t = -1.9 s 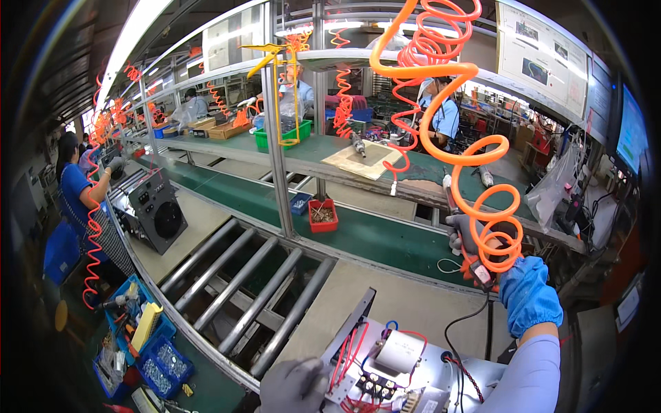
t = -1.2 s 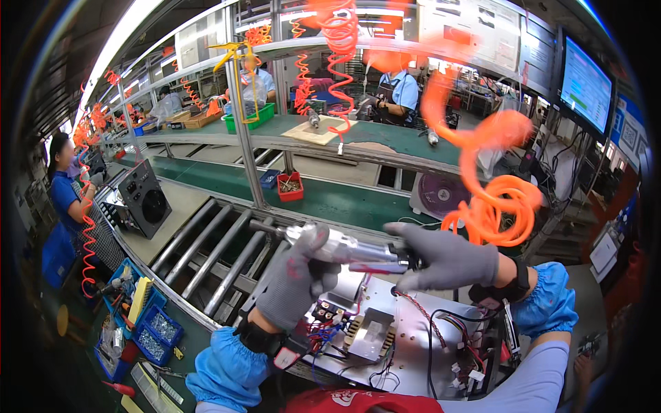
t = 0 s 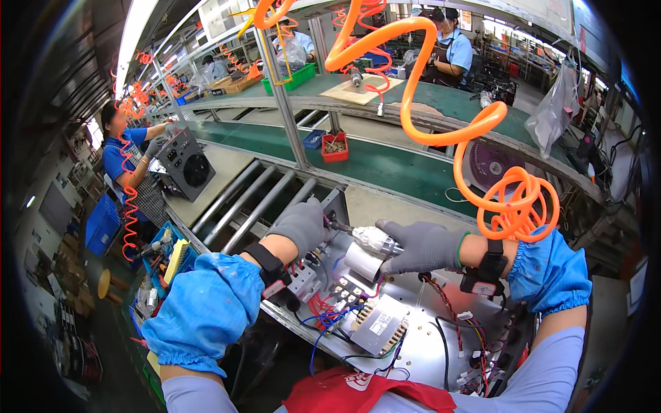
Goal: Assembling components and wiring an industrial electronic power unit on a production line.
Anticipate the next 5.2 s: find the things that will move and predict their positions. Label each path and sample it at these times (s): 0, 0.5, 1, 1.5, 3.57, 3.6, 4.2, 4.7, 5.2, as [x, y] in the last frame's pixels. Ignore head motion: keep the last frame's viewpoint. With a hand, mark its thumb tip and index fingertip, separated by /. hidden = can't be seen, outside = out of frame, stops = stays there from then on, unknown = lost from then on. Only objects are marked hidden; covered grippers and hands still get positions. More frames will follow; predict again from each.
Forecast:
silver pneumatic screwdriver: [376, 241] [374, 242] [373, 242] [367, 245] [361, 252] [361, 252] [466, 126] [454, 110] [444, 98]
open metal power unit chassis: [401, 322] [401, 323] [397, 324] [396, 325] [392, 325] [392, 326] [399, 309] [391, 301] [392, 318]
left hand: [328, 236]/[312, 215] [326, 232]/[315, 218] [324, 236]/[312, 217] [319, 237]/[309, 219] [318, 224]/[309, 219] [318, 224]/[309, 219] [295, 282]/[285, 252] [298, 284]/[288, 248] [300, 279]/[288, 248]
right hand: [385, 271]/[385, 225] [387, 273]/[384, 226] [388, 275]/[382, 226] [383, 281]/[376, 231] [384, 285]/[369, 236] [386, 286]/[370, 237] [461, 129]/[471, 139] [358, 209]/[364, 203] [325, 234]/[335, 215]

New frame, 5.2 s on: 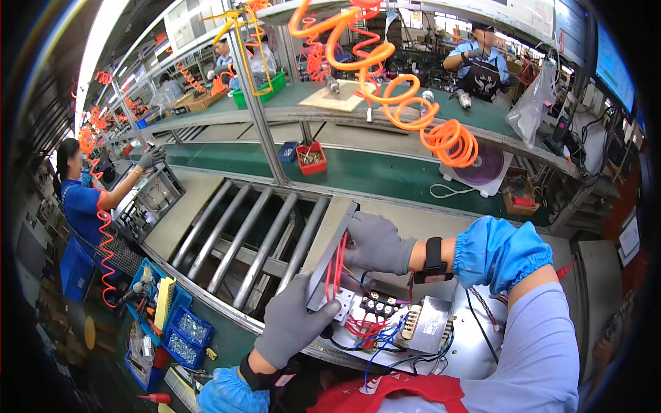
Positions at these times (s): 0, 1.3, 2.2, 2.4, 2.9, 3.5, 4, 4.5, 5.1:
open metal power unit chassis: [429, 320] [430, 315] [416, 308] [399, 302] [407, 303] [426, 327] [433, 311] [437, 307] [437, 306]
red glue squeeze bottle: hidden hidden [531, 314] [525, 319] [560, 319] [488, 348] [418, 271] [401, 254] [402, 257]
left hand: [338, 306]/[312, 275] [329, 307]/[306, 266] [292, 298]/[287, 272] [285, 294]/[276, 269] [290, 287]/[278, 265] [295, 297]/[305, 273] [299, 301]/[305, 275] [298, 303]/[303, 277] [293, 304]/[300, 278]
right hand: [343, 252]/[349, 231] [444, 147]/[445, 141] [533, 317]/[535, 319] [526, 330]/[528, 328] [559, 324]/[567, 320] [493, 368]/[521, 335] [420, 287]/[441, 261] [402, 267]/[421, 243] [403, 271]/[422, 248]

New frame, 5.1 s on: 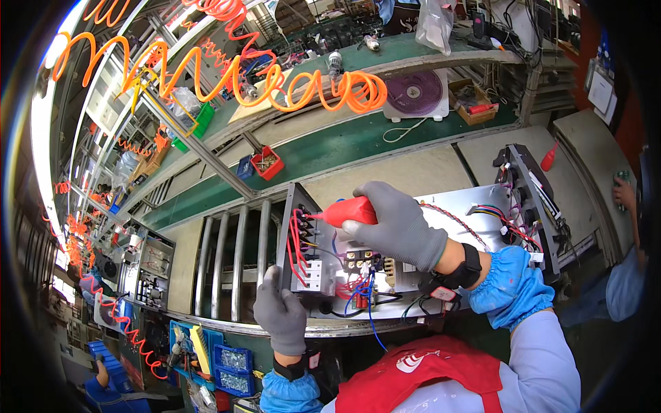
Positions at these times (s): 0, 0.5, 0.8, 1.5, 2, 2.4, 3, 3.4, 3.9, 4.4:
red glue squeeze bottle: [347, 213] [345, 217] [345, 223] [345, 230] [427, 198] [414, 222] [414, 220] [473, 308] [430, 334] [430, 329]
left hand: [279, 294]/[273, 270] [278, 293]/[272, 270] [281, 292]/[274, 269] [284, 292]/[283, 271] [307, 260]/[290, 256] [307, 244]/[296, 236] [329, 235]/[314, 236] [291, 250]/[280, 219] [283, 251]/[280, 219] [283, 250]/[287, 232]
right hand: [350, 224]/[362, 195] [347, 230]/[358, 198] [348, 236]/[357, 205] [347, 244]/[357, 212] [456, 197]/[442, 198] [442, 218]/[427, 218] [443, 215]/[428, 212] [488, 322]/[492, 288] [430, 347]/[451, 326] [429, 341]/[449, 319]

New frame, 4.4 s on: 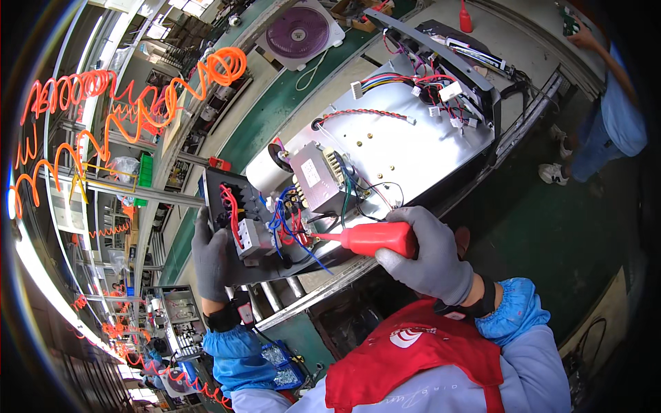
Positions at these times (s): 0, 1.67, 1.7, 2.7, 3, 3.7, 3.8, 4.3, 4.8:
open metal power unit chassis: [346, 160] [348, 159] [347, 157] [340, 169] [338, 170] [342, 166] [340, 165] [339, 166] [326, 176]
red glue squeeze bottle: [377, 240] [384, 240] [392, 242] [499, 172] [501, 173] [513, 178] [512, 175] [510, 176] [554, 182]
right hand: [382, 255]/[393, 219] [392, 255]/[405, 219] [400, 258]/[414, 222] [500, 188]/[522, 166] [501, 189]/[522, 166] [513, 202]/[542, 182] [511, 198]/[538, 178] [509, 195]/[535, 176] [559, 230]/[587, 187]

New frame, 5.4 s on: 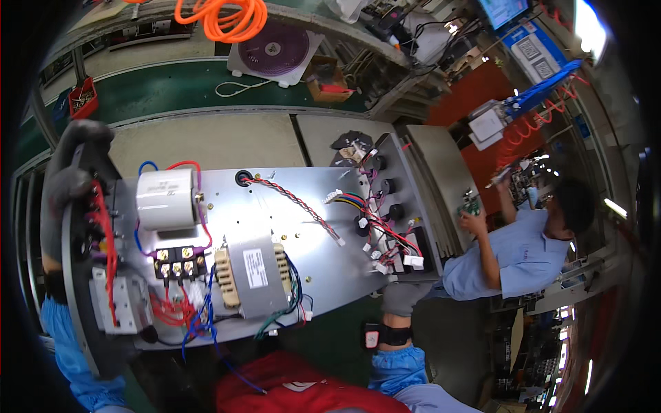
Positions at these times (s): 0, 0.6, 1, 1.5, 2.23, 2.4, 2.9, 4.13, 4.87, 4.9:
open metal power unit chassis: [258, 248] [230, 184] [203, 150] [199, 137] [198, 135] [203, 137] [200, 134] [188, 140] [189, 151] [191, 154]
red glue squeeze bottle: [447, 223] [428, 124] [397, 74] [375, 76] [367, 82] [364, 82] [354, 84] [334, 96] stops
left hand: [76, 190]/[92, 132] [82, 262]/[84, 246] [94, 250]/[97, 263] [94, 263]/[92, 260] [92, 260]/[92, 259] [96, 266]/[95, 262] [93, 263]/[91, 256] [101, 277]/[96, 266] [105, 275]/[101, 268] [106, 273]/[103, 268]
right hand: [435, 267]/[421, 246] [445, 133]/[439, 132] [409, 75]/[429, 59] [377, 74]/[397, 60] [369, 82]/[387, 67] [365, 84]/[383, 66] [357, 93]/[371, 67] [334, 104]/[346, 85] [335, 106]/[344, 82] [339, 105]/[348, 80]

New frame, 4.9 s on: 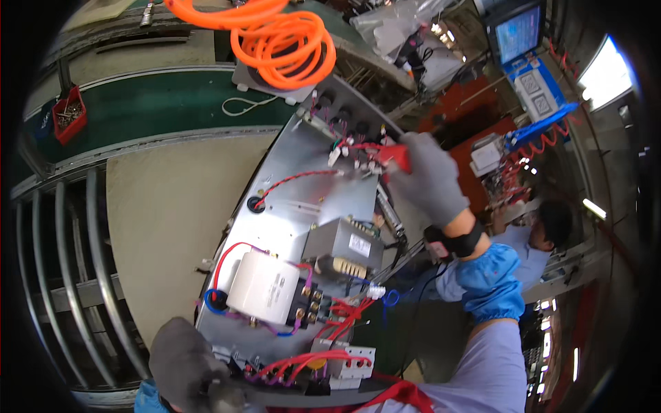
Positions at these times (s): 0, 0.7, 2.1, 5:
open metal power unit chassis: [297, 237] [322, 245] [257, 233] hidden
red glue squeeze bottle: [393, 156] [448, 277] [388, 267] [347, 276]
left hand: [244, 380]/[220, 371] [170, 357]/[182, 357] [131, 373]/[144, 357] unknown
right hand: [396, 165]/[406, 142] [472, 275]/[455, 264] [399, 266]/[386, 252] [349, 280]/[349, 268]

